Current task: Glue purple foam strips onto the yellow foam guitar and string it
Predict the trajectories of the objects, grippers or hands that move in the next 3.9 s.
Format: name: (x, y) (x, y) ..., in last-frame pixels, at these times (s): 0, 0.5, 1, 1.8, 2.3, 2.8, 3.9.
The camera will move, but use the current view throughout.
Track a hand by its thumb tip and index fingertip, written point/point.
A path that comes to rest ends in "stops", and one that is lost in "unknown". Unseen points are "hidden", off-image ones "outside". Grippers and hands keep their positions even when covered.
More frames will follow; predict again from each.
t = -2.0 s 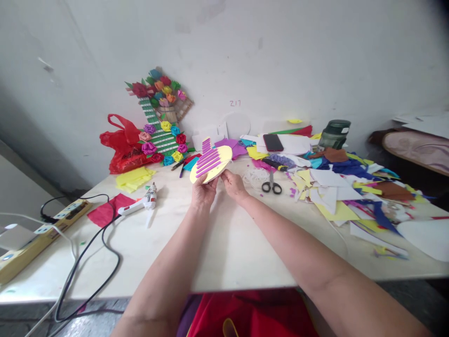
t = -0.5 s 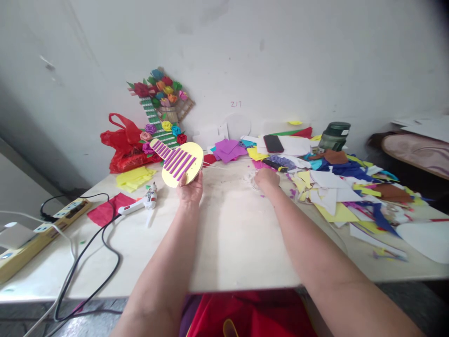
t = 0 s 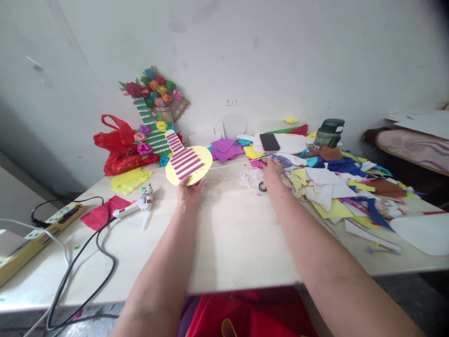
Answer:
yellow foam guitar with purple stripes: (186, 163) (193, 164) (198, 165) (198, 162) (190, 163) stops
white string: (250, 178) (249, 178) (247, 179) (226, 174) (221, 177) (218, 178) (217, 179)
left hand: (191, 177)/(188, 167) (196, 180)/(196, 170) (199, 180)/(203, 171) (203, 175)/(205, 169) (200, 171)/(202, 168) stops

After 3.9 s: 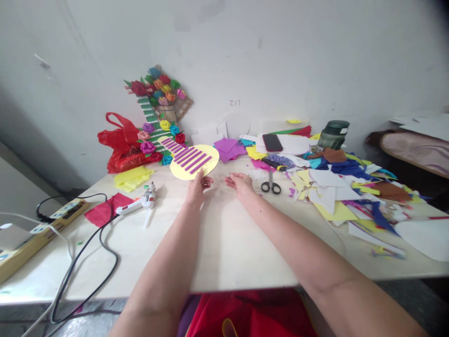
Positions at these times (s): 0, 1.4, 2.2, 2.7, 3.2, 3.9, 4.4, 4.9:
yellow foam guitar with purple stripes: (192, 159) (194, 160) (204, 162) (212, 167) stops
white string: (220, 179) (211, 183) (231, 199) (235, 201) (238, 204) (237, 199) stops
left hand: (202, 169)/(205, 171) (201, 171)/(203, 170) (204, 174)/(206, 173) (215, 177)/(216, 178) (218, 180)/(217, 184) (215, 178)/(213, 184) stops
right hand: (231, 175)/(232, 174) (217, 185)/(211, 183) (220, 182)/(213, 180) (222, 180)/(221, 181) (220, 182)/(219, 186) stops

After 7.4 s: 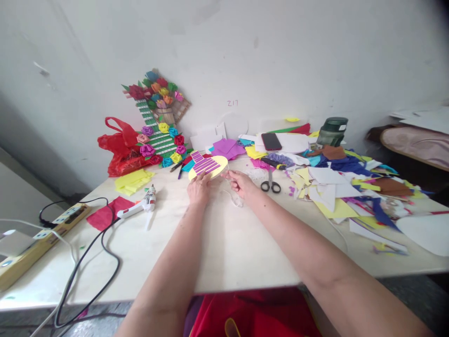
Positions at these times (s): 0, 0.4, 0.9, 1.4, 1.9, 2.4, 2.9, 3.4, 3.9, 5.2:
yellow foam guitar with purple stripes: (206, 167) (205, 161) (204, 160) (206, 155) (206, 155) (201, 154) (201, 154) (200, 154) (202, 154) (220, 162)
white string: (236, 198) (236, 198) (236, 200) (235, 200) (227, 195) (220, 189) (220, 190) (219, 190) (219, 190) (231, 192)
left hand: (209, 181)/(211, 174) (206, 176)/(207, 168) (204, 175)/(203, 168) (201, 172)/(200, 165) (197, 171)/(198, 171) (194, 173)/(196, 173) (195, 173)/(197, 174) (195, 173)/(197, 174) (195, 173)/(198, 173) (217, 178)/(222, 169)
right hand: (229, 172)/(228, 174) (223, 175)/(221, 176) (218, 182)/(215, 184) (217, 184)/(215, 186) (216, 175)/(211, 177) (203, 167)/(198, 165) (203, 167)/(198, 162) (203, 167)/(198, 162) (203, 165)/(198, 162) (227, 173)/(226, 174)

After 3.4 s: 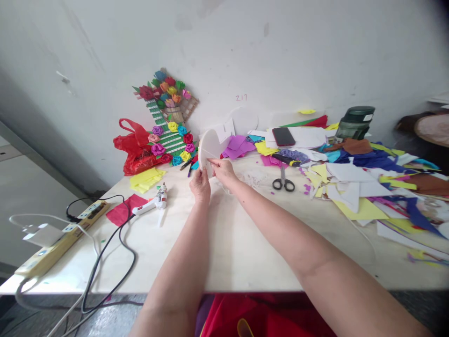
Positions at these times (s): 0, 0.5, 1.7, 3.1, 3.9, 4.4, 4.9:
yellow foam guitar with purple stripes: (209, 152) (210, 152) (229, 159) (220, 163) (218, 170) (216, 172) (223, 173)
white string: (229, 188) (229, 188) (241, 190) (240, 196) stops
left hand: (204, 171)/(206, 172) (204, 171)/(207, 171) (227, 176)/(231, 167) (217, 170)/(216, 175) (205, 168)/(203, 172) (204, 169)/(200, 172) (209, 174)/(203, 176)
right hand: (212, 164)/(207, 160) (212, 163)/(207, 160) (237, 170)/(235, 172) (225, 175)/(226, 183) (222, 174)/(225, 174) (222, 172)/(222, 174) (229, 164)/(230, 168)

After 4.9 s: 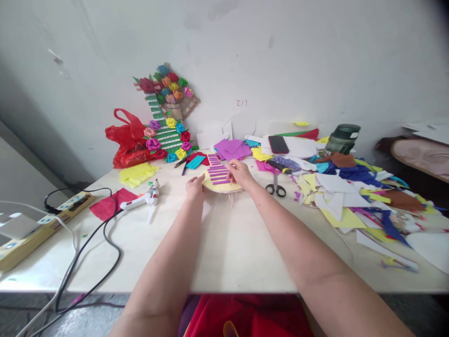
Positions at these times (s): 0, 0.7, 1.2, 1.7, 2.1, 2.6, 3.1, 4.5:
yellow foam guitar with purple stripes: (219, 174) (218, 168) (216, 166) (207, 151) (209, 156) (208, 161) stops
white string: (232, 198) (232, 197) (227, 195) (229, 192) (230, 193) (237, 184) (246, 182) (239, 184)
left hand: (204, 174)/(199, 176) (211, 171)/(207, 165) (208, 171)/(205, 167) (204, 167)/(204, 163) (218, 180)/(212, 170) (214, 180)/(208, 172) (208, 179)/(203, 171) (209, 179)/(205, 170)
right hand: (226, 166)/(226, 170) (223, 163)/(223, 170) (219, 163)/(217, 169) (216, 172)/(217, 175) (220, 170)/(222, 177) (235, 147)/(230, 155) (271, 133)/(261, 140) (222, 171)/(226, 174)

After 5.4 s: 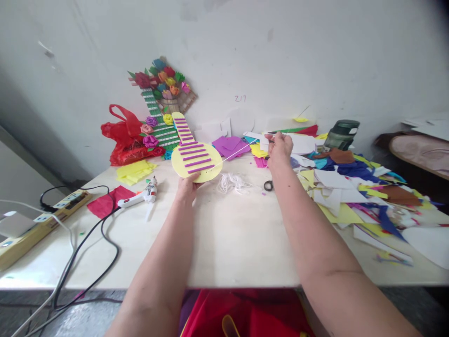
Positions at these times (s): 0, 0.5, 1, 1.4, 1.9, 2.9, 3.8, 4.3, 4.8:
yellow foam guitar with purple stripes: (194, 156) (172, 144) (170, 149) (173, 149) (171, 148) (164, 150) (163, 154) (162, 156) (161, 157)
white string: (233, 183) (232, 183) (231, 182) (231, 182) (231, 182) (230, 182) (227, 184) (231, 183) (264, 144)
left hand: (200, 174)/(194, 164) (192, 168)/(182, 159) (188, 168)/(174, 159) (187, 168)/(176, 159) (187, 168)/(176, 160) (184, 167)/(175, 161) (183, 168)/(175, 162) (180, 167)/(169, 162) (181, 169)/(167, 164)
right hand: (282, 128)/(276, 136) (255, 149)/(258, 153) (266, 147)/(263, 151) (234, 167)/(232, 165) (228, 170)/(228, 171) (226, 164)/(226, 167) (234, 150)/(229, 156) (232, 172)/(231, 174) (271, 143)/(270, 139)

